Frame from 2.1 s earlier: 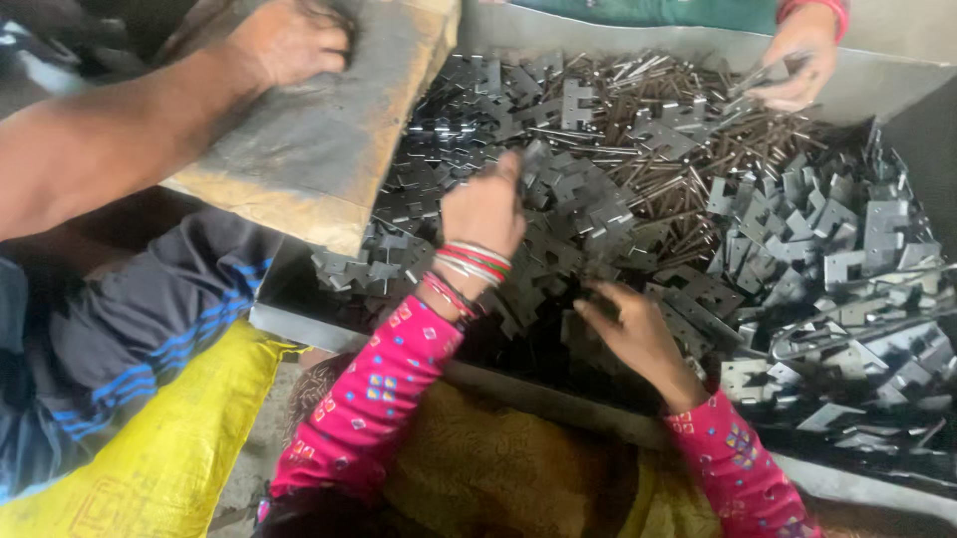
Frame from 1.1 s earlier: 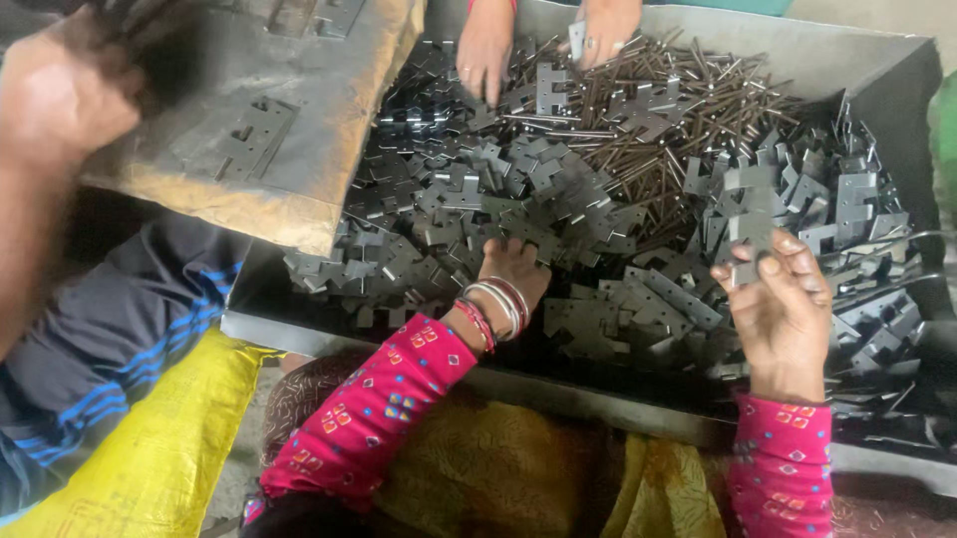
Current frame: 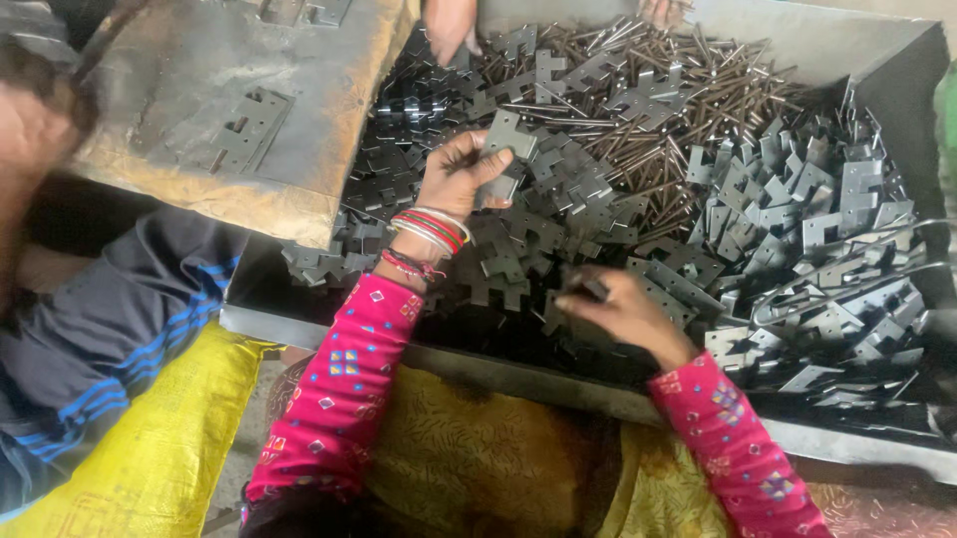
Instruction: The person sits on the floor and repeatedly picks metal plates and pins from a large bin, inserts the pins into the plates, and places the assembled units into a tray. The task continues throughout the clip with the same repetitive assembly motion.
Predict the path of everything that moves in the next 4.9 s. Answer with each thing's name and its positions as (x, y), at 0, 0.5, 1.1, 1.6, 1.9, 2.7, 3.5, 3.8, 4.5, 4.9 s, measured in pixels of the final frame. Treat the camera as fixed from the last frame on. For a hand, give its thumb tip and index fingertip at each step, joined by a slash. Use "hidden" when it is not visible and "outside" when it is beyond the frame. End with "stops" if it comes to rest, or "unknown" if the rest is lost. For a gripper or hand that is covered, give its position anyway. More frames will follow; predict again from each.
notched steel hinge plate: (586, 287) (607, 262) hidden hidden hidden hidden hidden hidden hidden hidden
notched steel hinge plate: (505, 154) (583, 251) (265, 119) (200, 130) stops
notched steel hinge plate: hidden hidden (586, 298) (706, 287) (640, 269) (676, 284) hidden hidden hidden hidden
notched steel hinge plate: hidden hidden hidden hidden (550, 242) (550, 182) (392, 85) (331, 67) (166, 129) (166, 129)
notched steel hinge plate: hidden hidden hidden hidden hidden hidden hidden hidden (595, 293) (662, 277)
left hand: (507, 157)/(502, 140) (592, 278)/(591, 250) (217, 97)/(184, 63) (544, 322)/(550, 313) (539, 281)/(543, 267) (539, 192)/(534, 180) (361, 129)/(362, 101) (309, 116)/(299, 83) (229, 96)/(199, 76) (557, 283)/(563, 266)
right hand: (565, 310)/(563, 295) (628, 251)/(584, 249) (576, 338)/(578, 308) (741, 261)/(715, 243) (619, 280)/(613, 278) (673, 260)/(656, 251) (593, 307)/(604, 278) (593, 314)/(601, 287) (594, 309)/(604, 286) (683, 275)/(686, 273)

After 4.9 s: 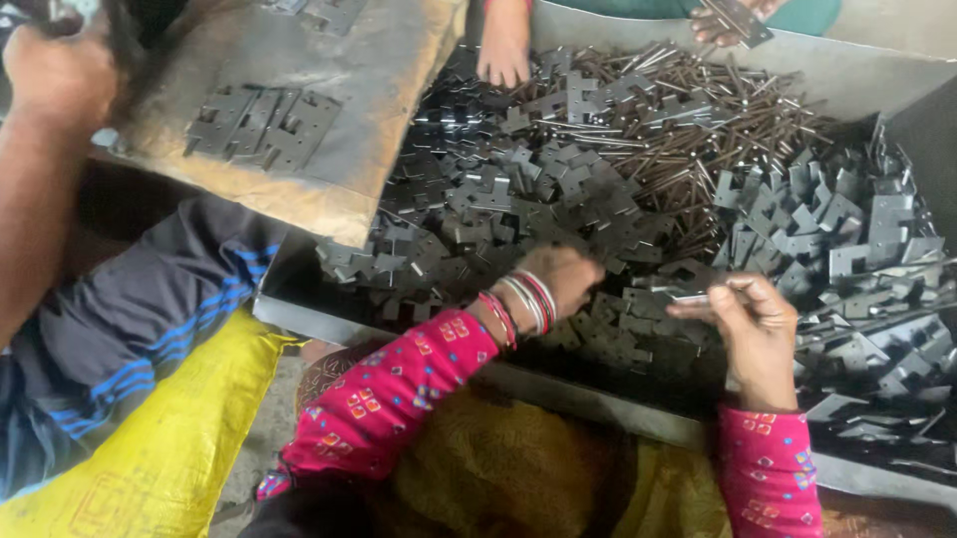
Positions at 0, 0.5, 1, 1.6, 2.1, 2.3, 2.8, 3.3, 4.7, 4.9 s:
notched steel hinge plate: (692, 296) (730, 282) (538, 306) (699, 286) hidden hidden hidden hidden hidden hidden
notched steel hinge plate: hidden (615, 261) (592, 198) (613, 224) (492, 104) (260, 49) (236, 107) stops
notched steel hinge plate: hidden hidden hidden hidden (588, 339) (586, 333) (598, 318) (748, 295) (545, 314) (568, 311)
left hand: (587, 294)/(594, 279) (583, 264)/(583, 259) (571, 192)/(574, 175) (600, 223)/(600, 212) (464, 156)/(462, 134) (237, 86)/(232, 77) (553, 175)/(543, 165) (537, 312)/(539, 302) (554, 230)/(552, 226) (557, 221)/(558, 217)
right hand: (713, 295)/(717, 293) (695, 284)/(688, 269) (548, 321)/(552, 305) (700, 264)/(680, 252) (584, 314)/(602, 301) (588, 335)/(605, 323) (613, 314)/(613, 304) (741, 283)/(732, 271) (538, 335)/(555, 325) (563, 331)/(573, 316)

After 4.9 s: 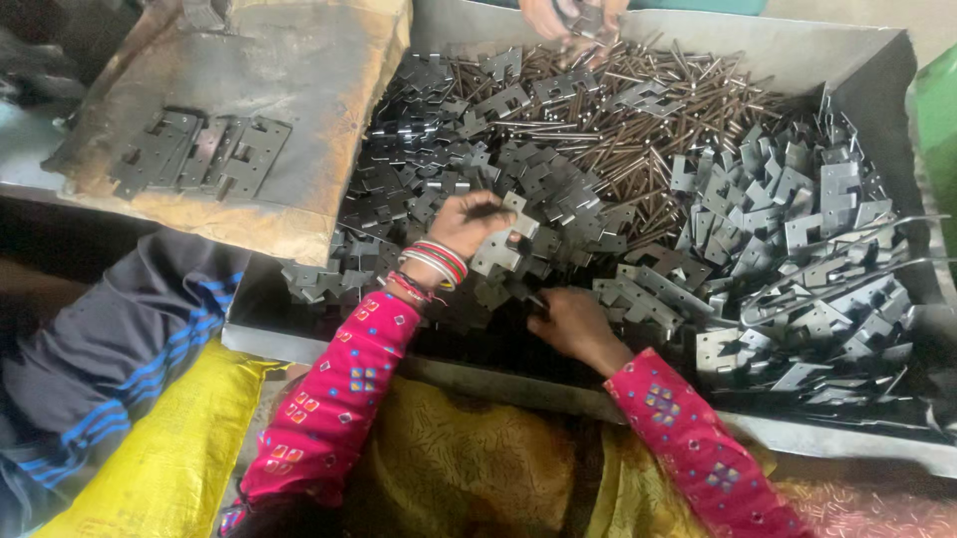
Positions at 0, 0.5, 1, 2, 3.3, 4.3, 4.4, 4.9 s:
notched steel hinge plate: (535, 303) (657, 272) hidden hidden hidden hidden hidden hidden
notched steel hinge plate: (504, 235) (534, 236) (471, 140) (255, 146) hidden hidden hidden hidden
notched steel hinge plate: hidden hidden (568, 314) (669, 259) (664, 269) hidden hidden hidden
notched steel hinge plate: hidden hidden hidden (490, 218) (487, 198) (264, 147) stops
left hand: (510, 215)/(512, 211) (534, 207)/(539, 209) (443, 197)/(446, 162) (503, 267)/(504, 258) (480, 177)/(496, 179) (379, 147)/(355, 100) (476, 188)/(475, 168) (523, 233)/(530, 217)
right hand: (532, 324)/(541, 308) (655, 242)/(639, 239) (558, 322)/(570, 283) (708, 256)/(708, 261) (649, 253)/(633, 250) (578, 320)/(580, 287) (573, 319)/(576, 286) (566, 335)/(565, 302)

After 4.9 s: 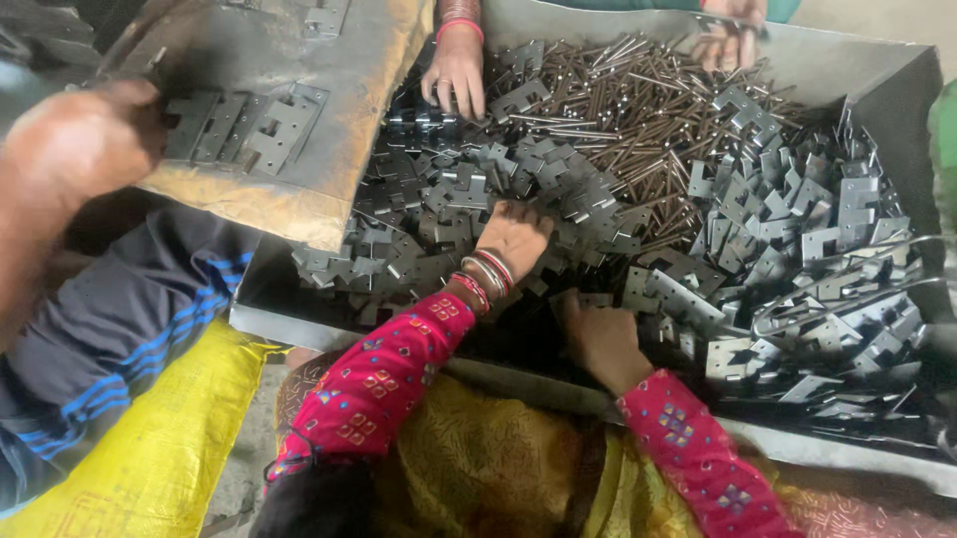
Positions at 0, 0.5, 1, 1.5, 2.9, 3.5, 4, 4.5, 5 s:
notched steel hinge plate: (576, 305) (567, 310) (613, 284) (688, 195) (704, 209) hidden hidden hidden hidden
notched steel hinge plate: hidden (546, 186) (543, 210) (528, 198) (533, 194) (558, 218) (331, 92) (269, 137) (269, 137)
notched steel hinge plate: hidden hidden hidden hidden hidden hidden (592, 325) (723, 241) (570, 309)
left hand: (535, 232)/(542, 217) (515, 164)/(526, 180) (534, 214)/(533, 186) (522, 202)/(521, 185) (530, 200)/(527, 189) (533, 231)/(539, 205) (317, 132)/(317, 97) (525, 260)/(524, 236) (552, 269)/(560, 254)
right hand: (572, 335)/(573, 303) (570, 335)/(585, 300) (638, 282)/(634, 260) (670, 198)/(657, 195) (675, 206)/(684, 197) (553, 319)/(570, 290) (596, 331)/(607, 318) (729, 286)/(724, 256) (562, 352)/(559, 337)

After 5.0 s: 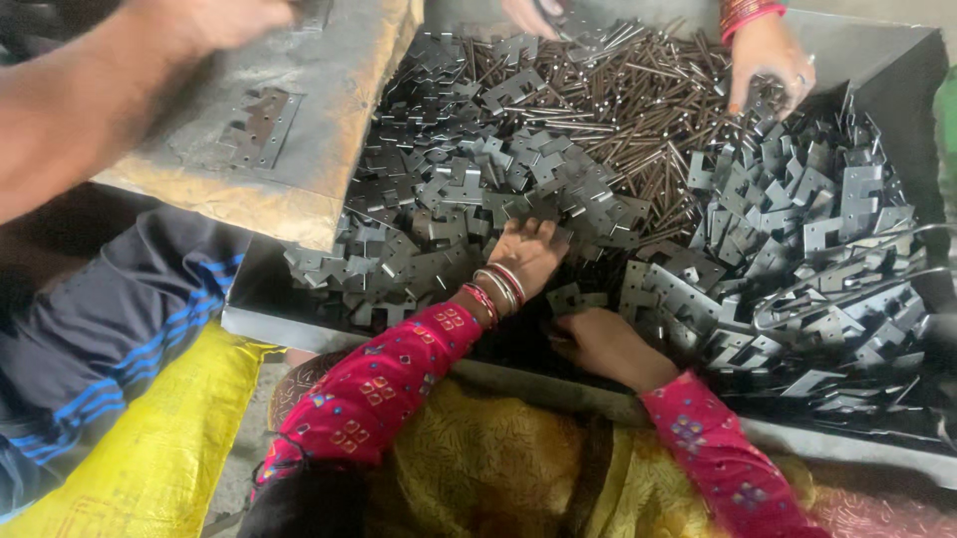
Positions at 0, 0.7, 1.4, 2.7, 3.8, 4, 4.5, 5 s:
notched steel hinge plate: (568, 302) (635, 260) (659, 289) hidden hidden hidden hidden hidden
notched steel hinge plate: (550, 232) (519, 176) (517, 188) (577, 220) (267, 134) (267, 134) hidden hidden
notched steel hinge plate: hidden hidden hidden (579, 306) (705, 235) (719, 299) (543, 293) (644, 241)
notched steel hinge plate: hidden hidden hidden hidden hidden (538, 224) (522, 217) (542, 160)
left hand: (550, 261)/(559, 246) (504, 150)/(516, 160) (529, 214)/(528, 212) (560, 232)/(566, 197) (551, 252)/(551, 239) (560, 269)/(562, 256) (531, 196)/(525, 186) (510, 182)/(525, 152)
right hand: (561, 346)/(557, 331) (608, 279)/(603, 275) (634, 277)/(621, 274) (582, 324)/(585, 297) (729, 268)/(734, 249) (760, 262)/(738, 257) (544, 308)/(555, 293) (619, 258)/(618, 262)

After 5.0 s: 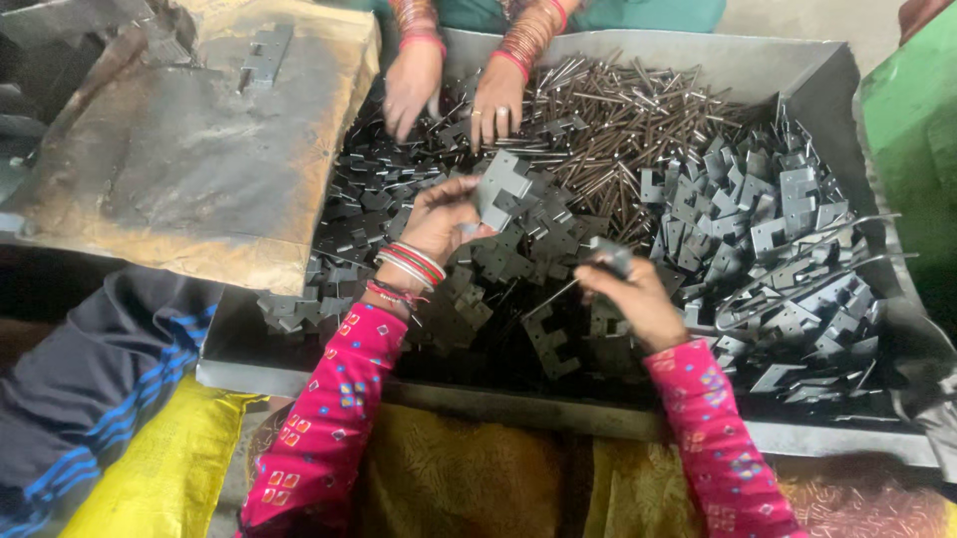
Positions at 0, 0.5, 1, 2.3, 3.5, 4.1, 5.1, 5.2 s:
notched steel hinge plate: (606, 257) (586, 263) hidden hidden hidden hidden hidden hidden
notched steel hinge plate: (501, 190) (562, 269) (330, 141) (230, 185) hidden hidden hidden hidden
notched steel hinge plate: hidden hidden (553, 352) (564, 303) (626, 283) hidden hidden hidden
notched steel hinge plate: hidden hidden hidden (520, 239) (508, 212) (404, 155) (251, 180) (251, 180)
notched steel hinge plate: hidden hidden hidden hidden hidden hidden (712, 261) (724, 295)
left hand: (473, 213)/(484, 183) (556, 301)/(553, 267) (337, 177)/(325, 162) (492, 235)/(505, 222) (501, 216)/(508, 201) (409, 192)/(409, 185) (487, 245)/(491, 234) (481, 240)/(487, 227)
right hand: (584, 275)/(585, 279) (589, 262)/(557, 277) (541, 339)/(555, 300) (550, 321)/(550, 309) (616, 272)/(607, 269) (651, 276)/(686, 269) (775, 254)/(758, 246) (763, 251)/(730, 254)

